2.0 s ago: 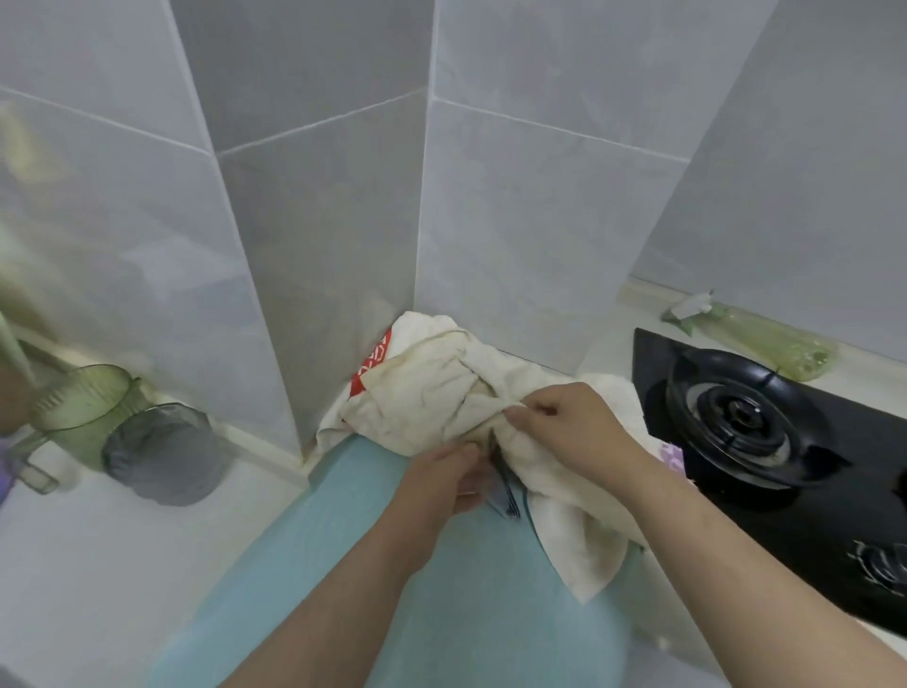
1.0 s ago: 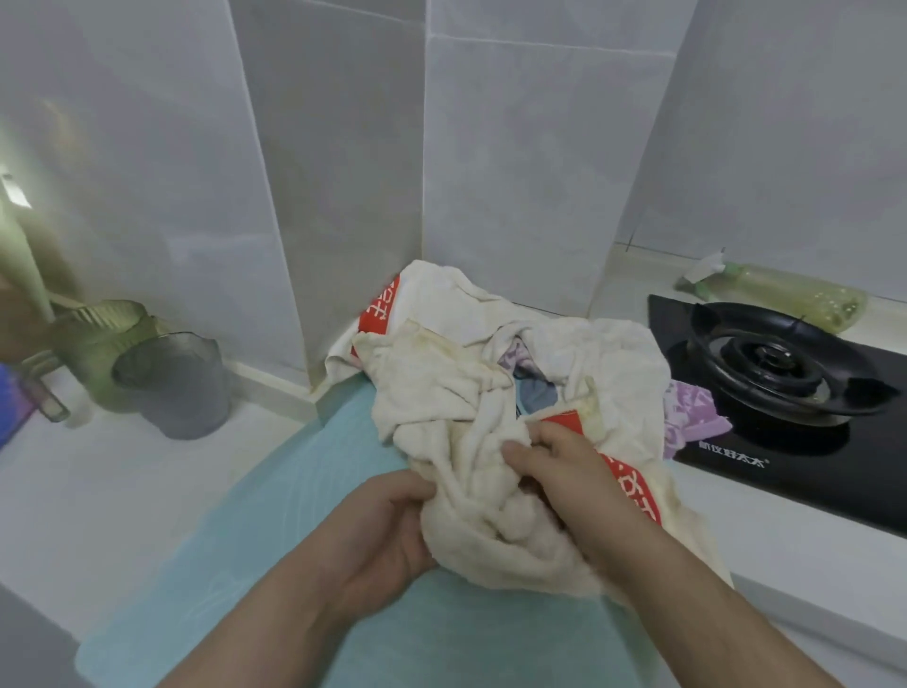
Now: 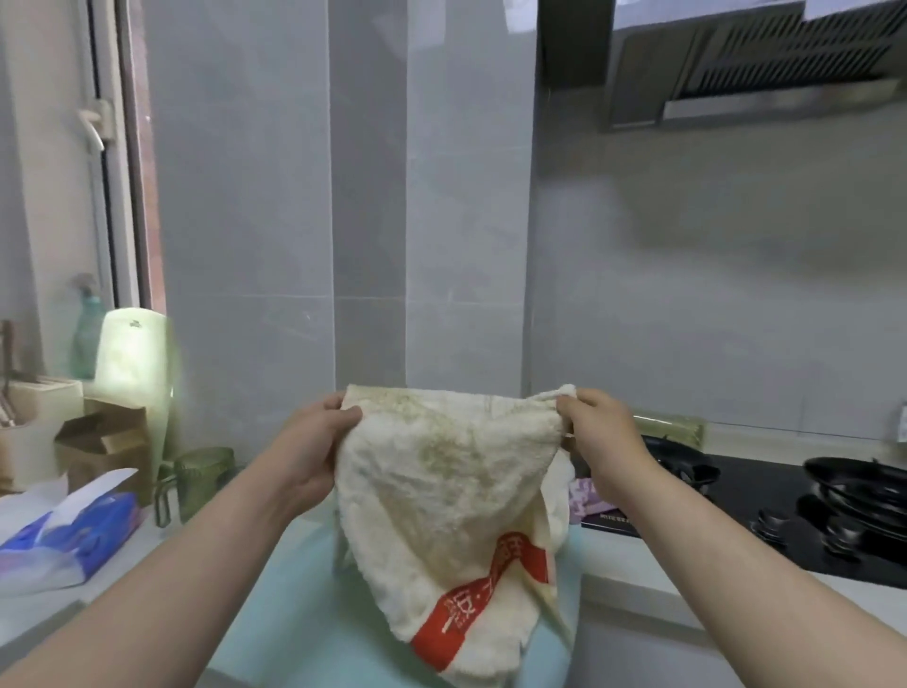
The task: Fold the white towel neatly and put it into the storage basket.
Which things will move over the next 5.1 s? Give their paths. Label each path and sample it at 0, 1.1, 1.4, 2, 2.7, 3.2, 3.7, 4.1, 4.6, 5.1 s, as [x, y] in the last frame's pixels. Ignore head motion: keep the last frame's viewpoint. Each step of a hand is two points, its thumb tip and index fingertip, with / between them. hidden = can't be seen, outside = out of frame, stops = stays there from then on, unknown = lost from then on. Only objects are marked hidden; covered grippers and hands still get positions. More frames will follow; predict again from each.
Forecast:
stained white towel with red stripe: [453, 511] [440, 464] [432, 463] [433, 464] [422, 477] [418, 529] [421, 568] [417, 582] stops
left hand: [360, 418]/[378, 403] [278, 351]/[279, 319] [265, 335]/[273, 317] [250, 297]/[227, 310] [225, 280]/[212, 310] [305, 415]/[303, 419] [334, 484]/[342, 480] [388, 550]/[386, 519] [378, 568]/[371, 563] [272, 650]/[271, 656]
right hand: [558, 403]/[549, 415] [608, 323]/[591, 303] [619, 308]/[611, 286] [657, 304]/[612, 298] [634, 303]/[630, 320] [556, 431]/[553, 429] [513, 495]/[520, 489] [440, 556]/[446, 524] [450, 569]/[455, 567] [512, 634]/[509, 645]

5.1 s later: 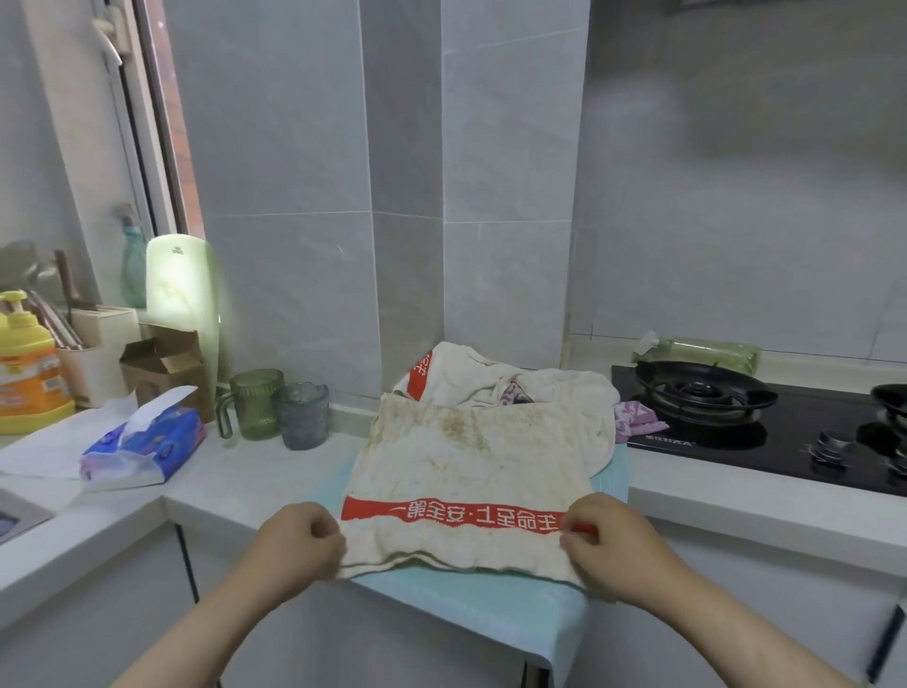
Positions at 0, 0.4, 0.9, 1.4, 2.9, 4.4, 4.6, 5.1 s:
stained white towel with red stripe: [465, 489] [475, 488] [466, 491] [474, 492] [473, 560] [461, 523] stops
left hand: [338, 542]/[338, 547] [348, 550]/[331, 550] [319, 547]/[321, 551] [304, 568]/[317, 560] [298, 573]/[299, 581] [339, 468]/[337, 484] [344, 467]/[339, 475] [353, 456]/[344, 469]
right hand: [564, 536]/[561, 546] [600, 564]/[596, 565] [603, 542]/[602, 551] [600, 562]/[597, 565] [666, 584]/[665, 585] [576, 466]/[564, 467] [579, 469]/[564, 468] [558, 455]/[570, 467]

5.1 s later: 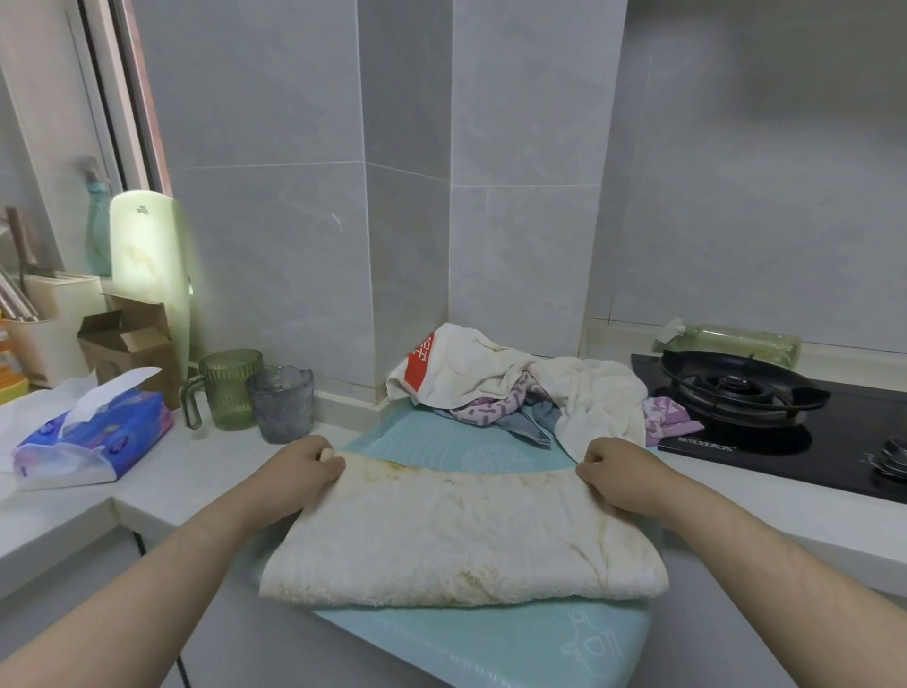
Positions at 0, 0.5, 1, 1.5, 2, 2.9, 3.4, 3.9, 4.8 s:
stained white towel with red stripe: [461, 535] [445, 519] [449, 521] [450, 524] [457, 534] [455, 527] [496, 537] [546, 537] [460, 551]
left hand: [338, 455]/[327, 470] [318, 447]/[303, 438] [290, 534]/[298, 504] [263, 535]/[285, 514] [399, 498]/[402, 462] [440, 566]/[407, 490] [529, 580]/[487, 482] [601, 605]/[546, 493] [401, 479]/[411, 500]
right hand: [581, 461]/[593, 476] [563, 455]/[566, 448] [603, 529]/[599, 495] [625, 545]/[610, 520] [534, 499]/[517, 480] [583, 512]/[579, 481] [634, 528]/[602, 477] [670, 508]/[646, 457] [452, 493]/[456, 453]

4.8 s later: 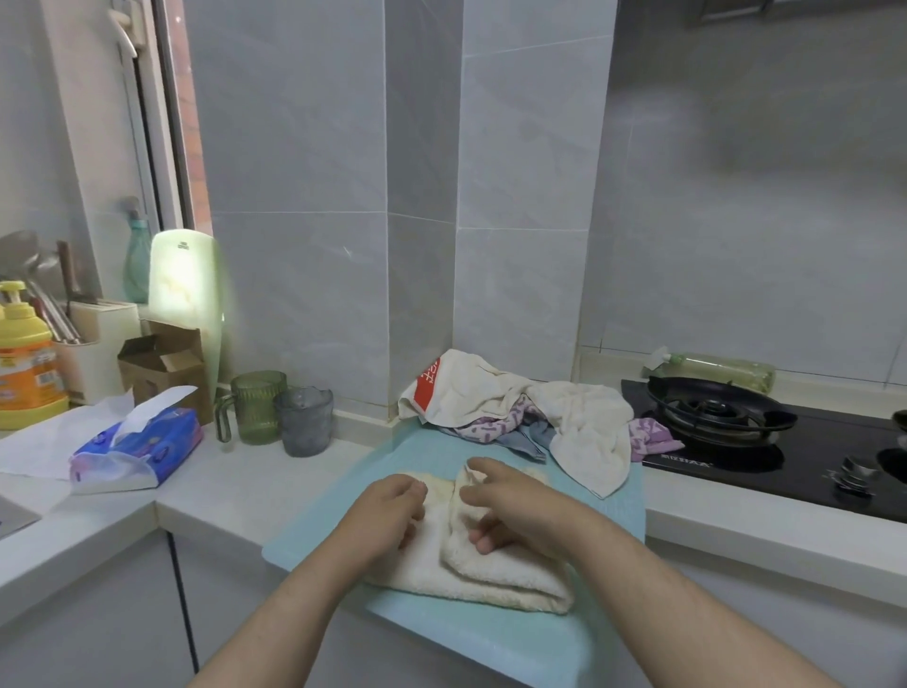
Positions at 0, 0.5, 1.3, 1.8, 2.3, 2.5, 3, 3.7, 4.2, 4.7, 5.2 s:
stained white towel with red stripe: [468, 546] [485, 538] [432, 525] [428, 529] [460, 532] [465, 532] [465, 538] [462, 536] stops
left hand: [417, 484]/[424, 503] [480, 501]/[480, 455] [388, 506]/[397, 470] [386, 504]/[396, 480] [443, 503]/[434, 478] [450, 494]/[444, 465] [446, 494]/[443, 462] [444, 493]/[443, 460] [443, 495]/[443, 461] [444, 499]/[429, 463] [453, 508]/[433, 465]
right hand: [461, 495]/[463, 462] [528, 509]/[527, 478] [465, 499]/[462, 466] [456, 528]/[457, 489] [485, 473]/[478, 459] [477, 473]/[471, 471] [481, 479]/[479, 487] [467, 483]/[465, 495] [475, 486]/[481, 493] [467, 481]/[497, 479] [496, 507]/[498, 471]

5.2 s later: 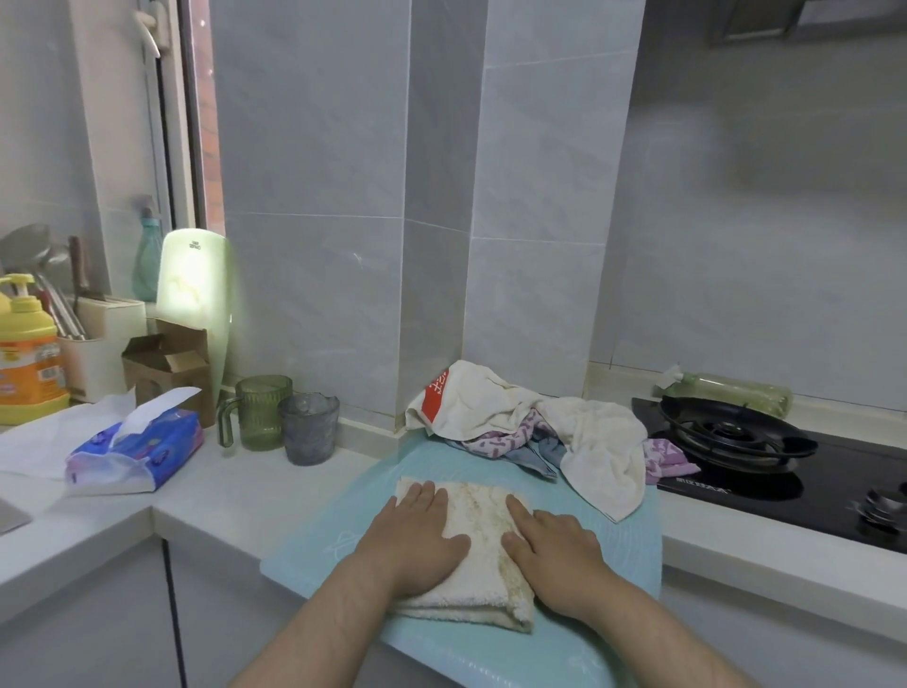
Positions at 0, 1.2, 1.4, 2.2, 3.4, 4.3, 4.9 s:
stained white towel with red stripe: [468, 553] [516, 538] [509, 540] [504, 575] [515, 605] [515, 612] [515, 581]
left hand: [461, 526]/[441, 480] [479, 503]/[495, 464] [474, 525]/[491, 506] [451, 579]/[466, 532] [447, 602]/[476, 567] [482, 597]/[467, 581] [472, 579]/[455, 537]
right hand: [507, 527]/[509, 489] [538, 465]/[520, 439] [560, 450]/[547, 474] [564, 600]/[541, 558] [568, 620]/[561, 572] [554, 577]/[573, 579] [561, 600]/[566, 559]

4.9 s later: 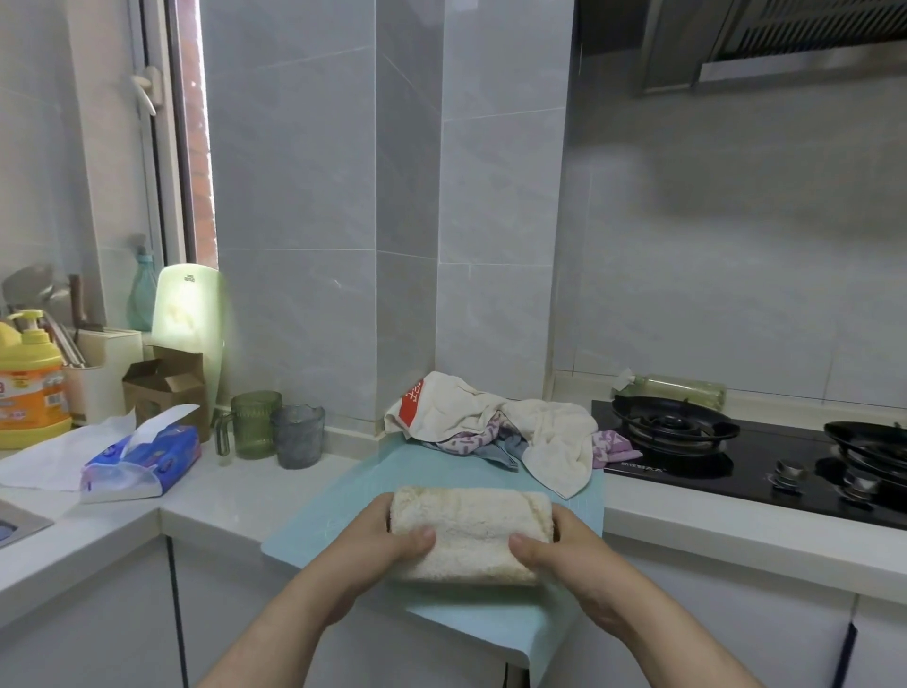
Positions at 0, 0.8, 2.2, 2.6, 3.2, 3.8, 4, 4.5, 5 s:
stained white towel with red stripe: [472, 536] [461, 490] [455, 497] [460, 491] [543, 412] outside outside outside outside
left hand: [437, 534]/[424, 506] [414, 448]/[413, 461] [403, 453]/[406, 480] [410, 453]/[412, 489] [502, 412]/[507, 401] [864, 363]/[882, 338] outside outside outside
right hand: [507, 547]/[514, 518] [506, 452]/[503, 462] [501, 457]/[499, 479] [486, 480]/[488, 477] [588, 420]/[596, 408] outside outside outside outside

